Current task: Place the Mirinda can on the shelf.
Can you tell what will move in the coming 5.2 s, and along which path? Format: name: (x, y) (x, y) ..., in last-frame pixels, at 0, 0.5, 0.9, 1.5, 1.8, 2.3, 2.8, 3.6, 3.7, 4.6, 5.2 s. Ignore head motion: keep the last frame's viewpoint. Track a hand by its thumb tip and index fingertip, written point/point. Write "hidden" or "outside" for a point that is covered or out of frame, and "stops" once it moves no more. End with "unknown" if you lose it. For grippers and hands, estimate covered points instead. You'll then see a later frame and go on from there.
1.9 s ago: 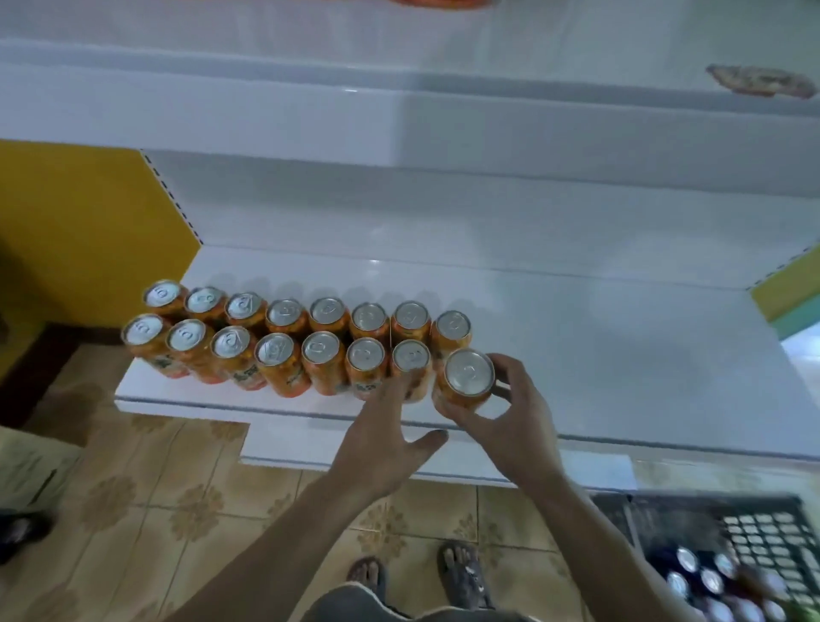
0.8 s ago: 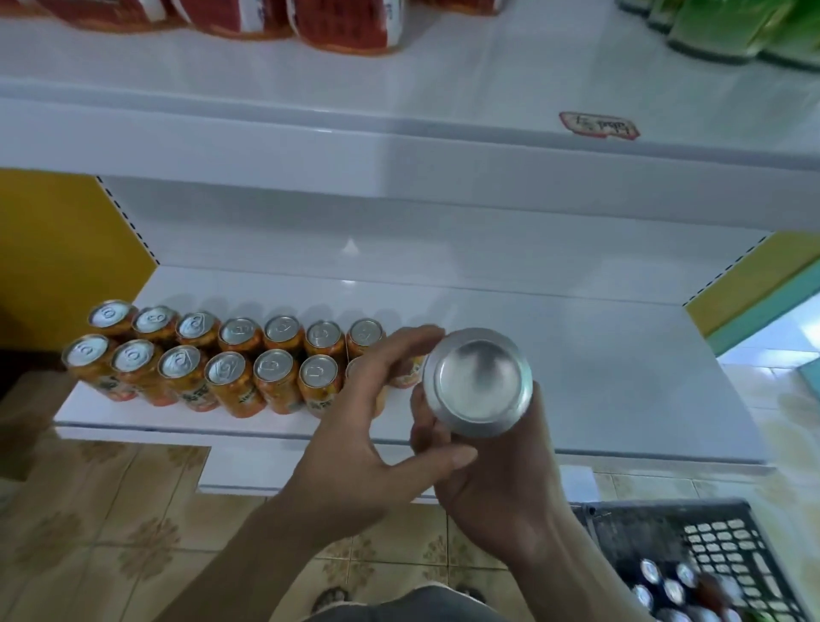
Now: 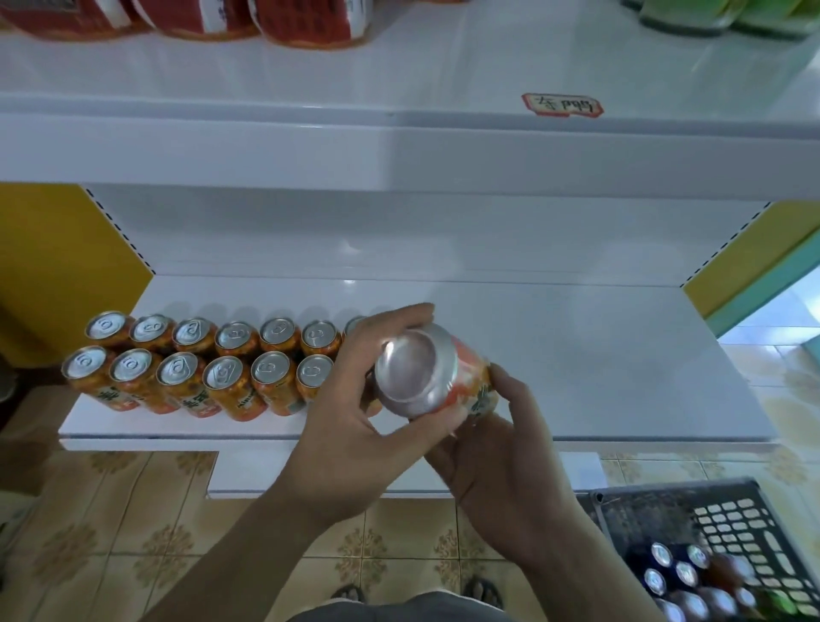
orange Mirinda can: (433, 373) (445, 400) (438, 424) (436, 434) (438, 404) (466, 402) (476, 435) outside outside outside (704, 564)
left hand: (460, 408)/(432, 312) (435, 376)/(409, 319) (403, 367)/(413, 340) (419, 373)/(414, 338) (435, 391)/(431, 315) (432, 386)/(445, 311) (464, 404)/(469, 327) outside outside outside (708, 583)/(707, 587)
right hand: (478, 363)/(418, 366) (472, 391)/(477, 337) (454, 418)/(484, 326) (449, 402)/(480, 330) (498, 354)/(446, 385) (473, 363)/(432, 416) (472, 383)/(430, 438) outside outside outside (680, 565)/(688, 550)

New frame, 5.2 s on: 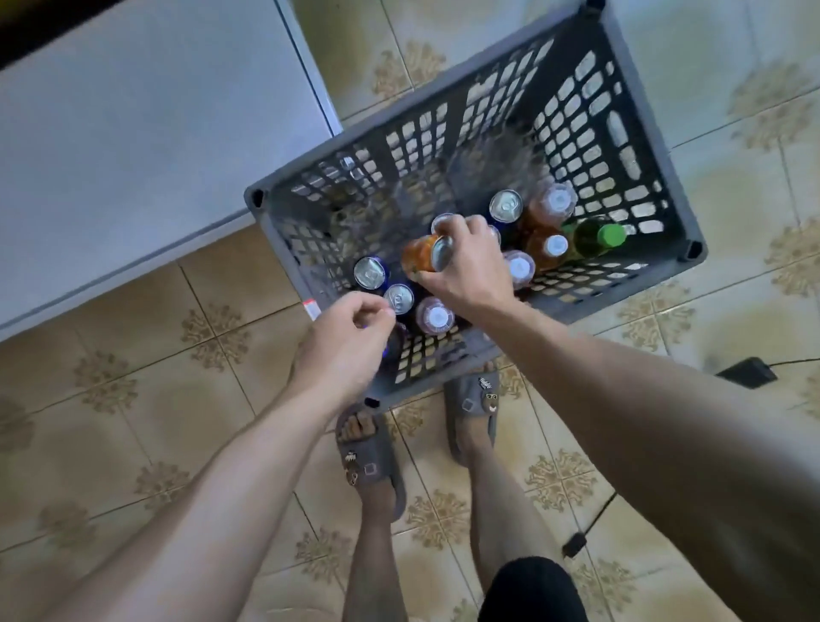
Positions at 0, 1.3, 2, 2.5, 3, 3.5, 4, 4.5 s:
orange Mirinda can: (429, 254) (383, 269) stops

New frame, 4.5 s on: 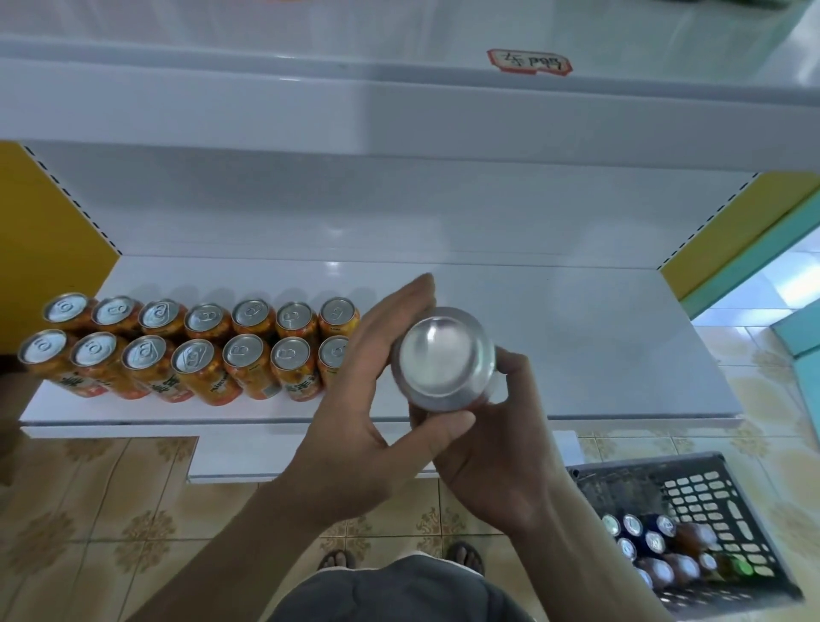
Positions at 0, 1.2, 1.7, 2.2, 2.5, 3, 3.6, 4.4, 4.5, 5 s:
orange Mirinda can: (443, 360) (462, 344) (535, 352) (612, 424) (644, 553) outside (697, 579) (638, 538) (630, 536) (630, 536)
left hand: (462, 403)/(434, 290) (421, 304)/(437, 318) (522, 344)/(532, 306) (626, 416)/(619, 384) (686, 579)/(629, 513) outside (685, 589)/(666, 573) (644, 556)/(631, 545) (656, 556)/(641, 544) (709, 575)/(677, 551)
right hand: (475, 344)/(415, 357) (437, 368)/(487, 290) (494, 378)/(555, 301) (603, 455)/(619, 383) (623, 580)/(632, 518) outside (685, 582)/(697, 561) (651, 547)/(652, 542) (664, 551)/(663, 547) (701, 537)/(698, 535)

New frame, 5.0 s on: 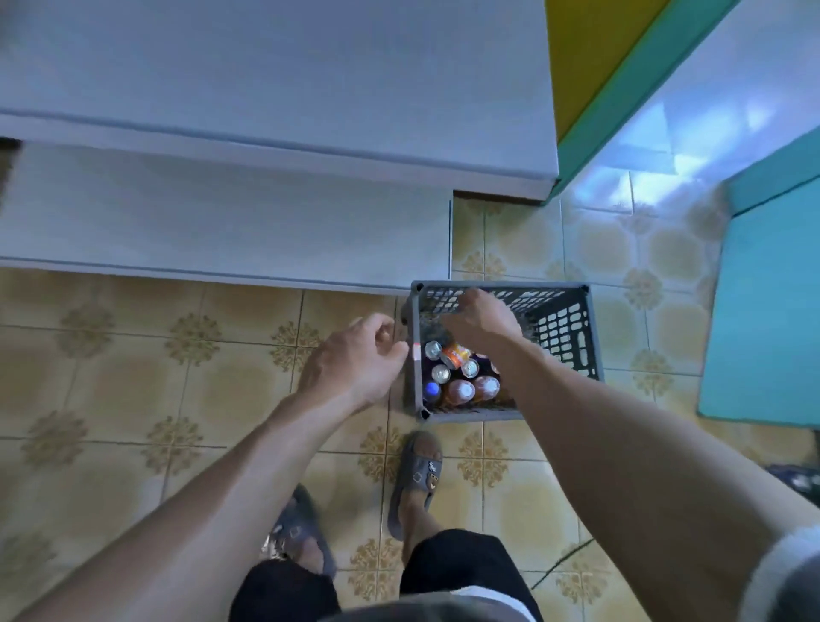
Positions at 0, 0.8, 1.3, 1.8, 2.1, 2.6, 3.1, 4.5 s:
left hand: (406, 336)/(395, 317) outside outside outside unknown
right hand: (452, 317)/(456, 318) outside outside outside unknown

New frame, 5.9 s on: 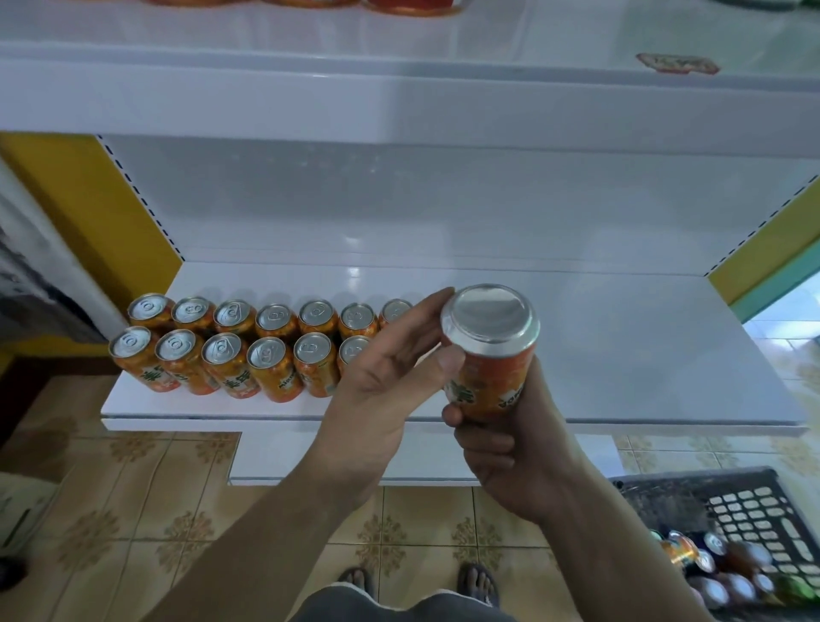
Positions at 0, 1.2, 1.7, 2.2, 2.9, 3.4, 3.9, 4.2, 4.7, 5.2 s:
orange Mirinda can: (488, 350) (678, 473) outside outside (807, 562) (685, 524) (701, 530) (701, 530) hidden hidden
left hand: (453, 357)/(453, 297) (619, 443)/(632, 377) outside outside (813, 583)/(792, 565) (715, 544)/(702, 534) (773, 558)/(756, 549) outside outside (448, 491)/(409, 463)
right hand: (503, 332)/(453, 382) (665, 458)/(604, 433) unknown

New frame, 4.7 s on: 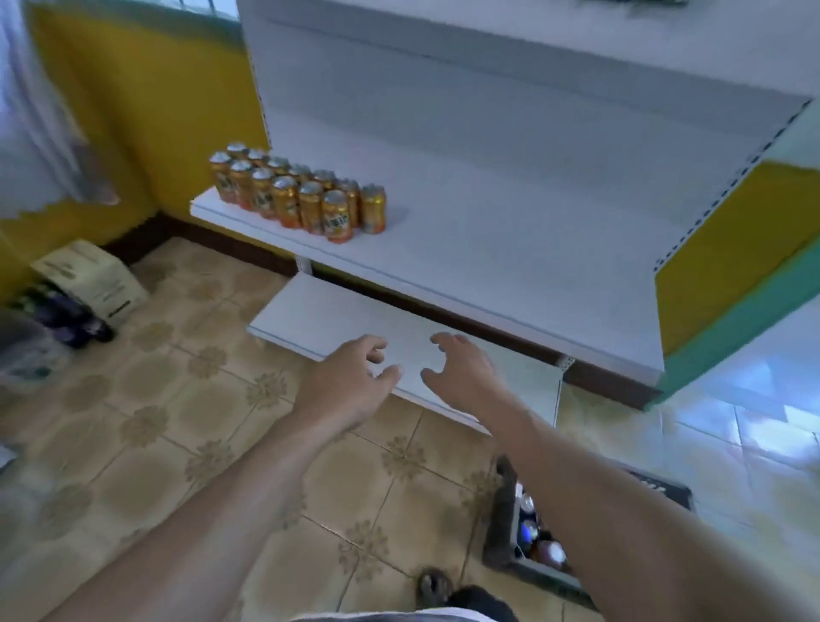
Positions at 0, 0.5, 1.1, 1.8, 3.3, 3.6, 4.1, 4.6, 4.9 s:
orange Mirinda can: (373, 209) (373, 209) (373, 206) (328, 136) (317, 112) (314, 107) (310, 122) stops
left hand: (402, 358)/(390, 334) (327, 229)/(319, 224) (328, 199)/(331, 199) (323, 153)/(324, 113) (292, 68)/(297, 57) (289, 74)/(299, 59) (287, 79)/(309, 96) (294, 97)/(305, 87) (283, 79)/(301, 77)
right hand: (423, 367)/(432, 332) (363, 228)/(377, 214) (355, 205)/(374, 190) (287, 126)/(319, 91) (322, 101)/(340, 109) (312, 88)/(331, 92) (289, 106)/(321, 82) (314, 103)/(335, 101) (324, 104)/(326, 128)

